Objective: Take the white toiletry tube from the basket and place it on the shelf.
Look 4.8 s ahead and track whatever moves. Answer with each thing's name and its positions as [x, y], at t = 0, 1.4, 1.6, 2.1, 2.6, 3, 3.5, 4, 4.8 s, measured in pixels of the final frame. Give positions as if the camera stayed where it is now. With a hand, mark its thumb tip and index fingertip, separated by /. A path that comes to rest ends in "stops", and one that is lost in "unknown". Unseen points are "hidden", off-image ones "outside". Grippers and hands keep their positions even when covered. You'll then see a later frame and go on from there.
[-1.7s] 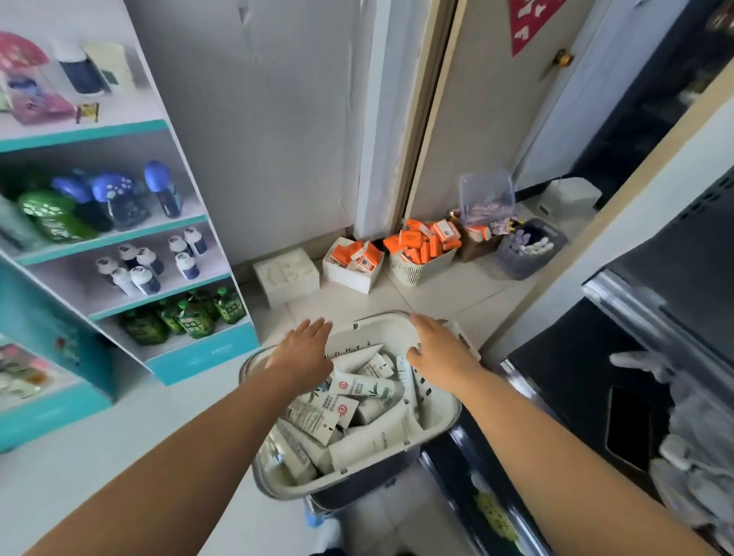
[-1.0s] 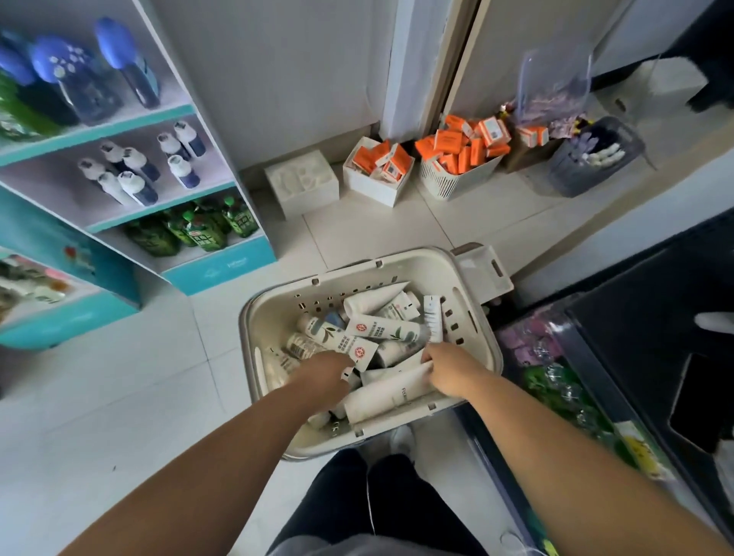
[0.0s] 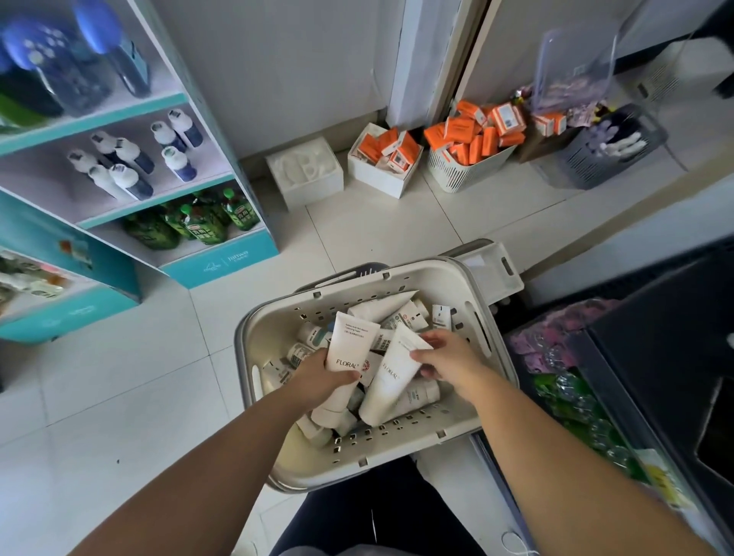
large white FLORAL tube: [344, 367] outside hidden outside outside outside stops
large white FLORAL tube: [392, 374] hidden hidden outside outside outside stops
left hand: [358, 374]/[346, 356] outside unknown

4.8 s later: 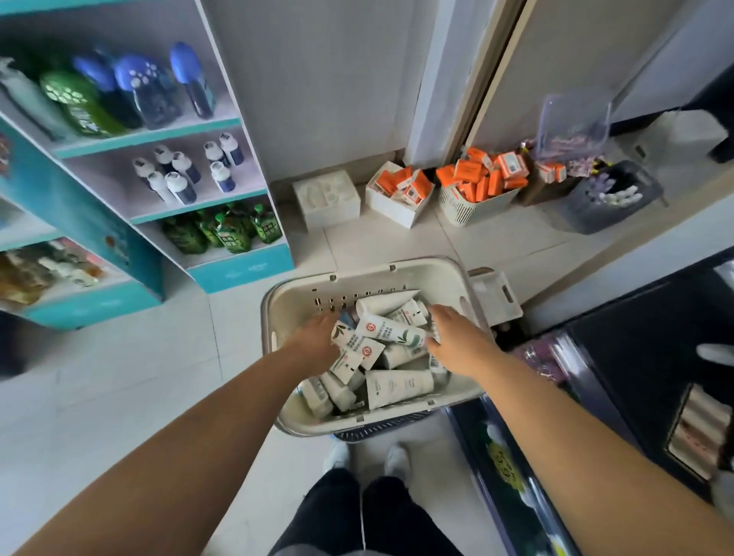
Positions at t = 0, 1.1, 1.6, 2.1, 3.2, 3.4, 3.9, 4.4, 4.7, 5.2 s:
white tube with red logo and green leaves: [359, 347] [359, 347] [357, 345] [355, 357] [571, 303] outside hidden outside outside outside
white tube with red logo and green leaves: [391, 331] [391, 331] [385, 339] [381, 356] [607, 335] outside hidden outside outside outside
left hand: [334, 349]/[338, 311] [322, 376]/[338, 335] [326, 337]/[342, 312] [343, 349]/[356, 335] [563, 301]/[572, 290] outside unknown
right hand: [425, 336]/[429, 306] [413, 362]/[410, 325] [398, 359]/[404, 336] [394, 382]/[399, 360] [581, 337]/[604, 310] outside unknown

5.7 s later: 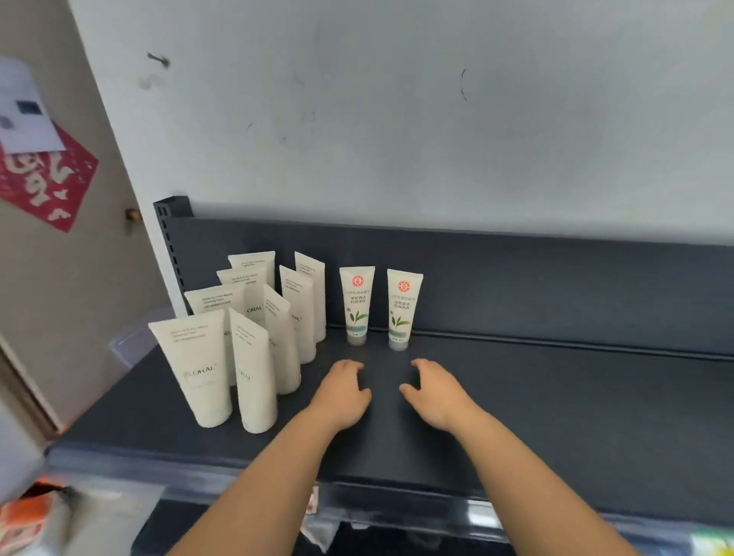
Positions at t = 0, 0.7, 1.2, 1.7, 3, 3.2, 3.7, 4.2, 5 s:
white tube with red logo and seaweed print: hidden hidden hidden hidden outside outside outside outside [185, 466]
white tube with red logo and green leaves: outside outside outside outside outside outside outside outside [232, 461]
left hand: [369, 387]/[358, 359] [221, 540]/[205, 473] outside outside outside outside outside outside [179, 446]/[200, 425]
right hand: [401, 383]/[413, 357] [285, 517]/[277, 452] outside outside outside outside outside outside [231, 471]/[234, 438]

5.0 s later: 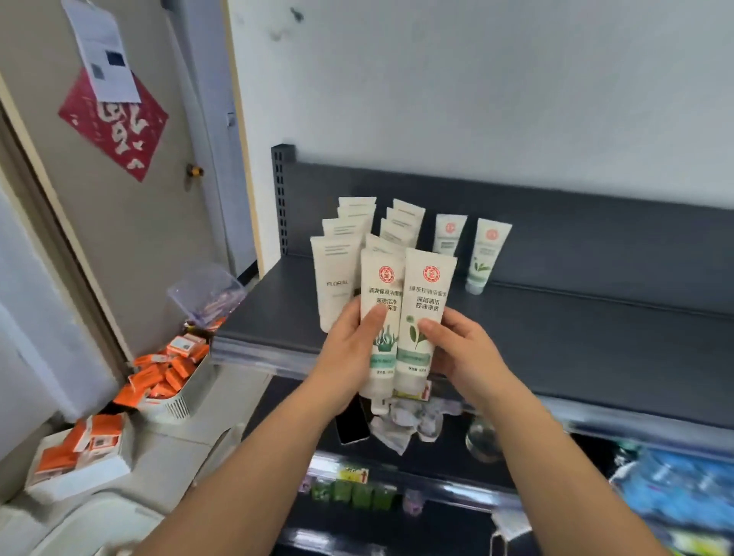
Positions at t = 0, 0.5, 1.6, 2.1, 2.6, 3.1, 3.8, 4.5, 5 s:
white tube with red logo and seaweed print: [381, 323] [470, 310] [450, 270] [453, 261] stops
white tube with red logo and green leaves: [422, 320] [516, 317] [484, 276] [487, 267] stops
left hand: [381, 307]/[392, 296] [476, 302]/[471, 288] [450, 296]/[437, 274] [468, 343]/[459, 312] [303, 404]/[292, 351] outside outside outside outside
right hand: [420, 327]/[408, 312] [519, 324]/[522, 307] [486, 304]/[504, 291] [486, 339]/[481, 315] [361, 381]/[351, 336] [103, 510]/[100, 436] outside/[83, 544] outside outside

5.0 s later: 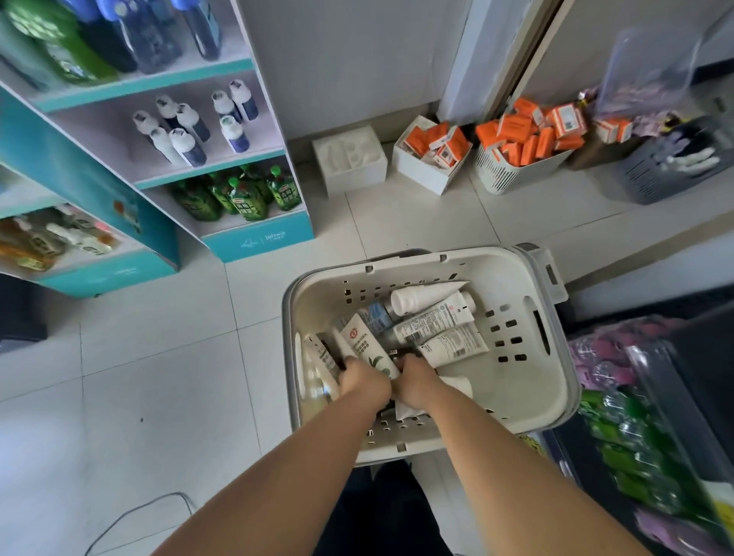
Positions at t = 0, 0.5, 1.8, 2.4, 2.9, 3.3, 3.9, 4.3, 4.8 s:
white tube with red logo and green leaves: [347, 358] [354, 341] [416, 364] [402, 357] [405, 346] [527, 342] hidden hidden hidden
white tube with red logo and green leaves: [369, 347] [382, 335] [447, 351] [444, 346] [450, 344] [585, 348] hidden hidden hidden
left hand: [368, 370]/[364, 369] [374, 360]/[364, 362] [405, 370]/[384, 341] [417, 379]/[376, 339] [412, 348]/[411, 331] [532, 331]/[530, 304] unknown
right hand: [385, 378]/[393, 376] [390, 366]/[404, 354] [439, 378]/[443, 355] [439, 373]/[447, 356] [438, 369]/[442, 342] [546, 349]/[556, 320] unknown

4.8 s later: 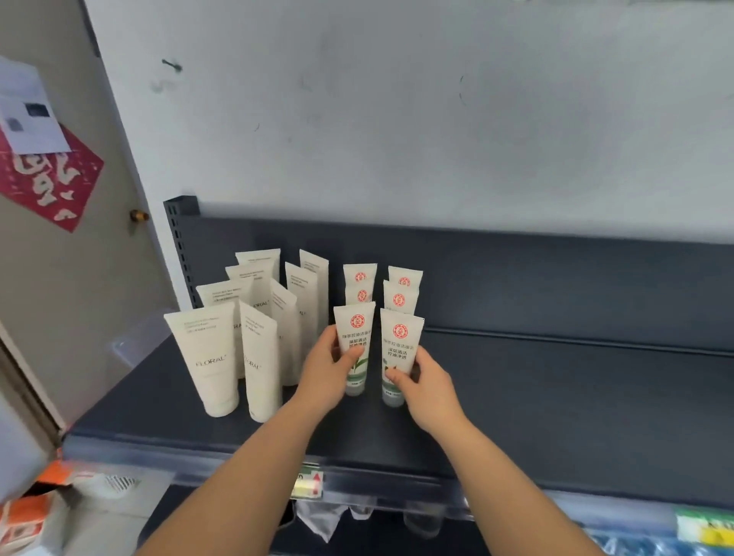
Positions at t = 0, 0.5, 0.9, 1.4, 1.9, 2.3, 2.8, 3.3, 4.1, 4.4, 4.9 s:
white tube with red logo and green leaves: [354, 347] [360, 338] [369, 339] [369, 339] hidden hidden hidden hidden hidden hidden hidden
white tube with red logo and green leaves: [398, 357] [400, 344] [409, 345] [409, 345] hidden hidden hidden hidden hidden hidden hidden
left hand: [360, 346]/[355, 328] [359, 374]/[343, 352] [344, 422]/[330, 387] [102, 532]/[105, 463] outside outside outside outside outside outside outside
right hand: [389, 371]/[392, 349] [394, 383]/[404, 361] [389, 424]/[392, 387] [196, 490]/[198, 436] outside outside outside outside outside outside outside

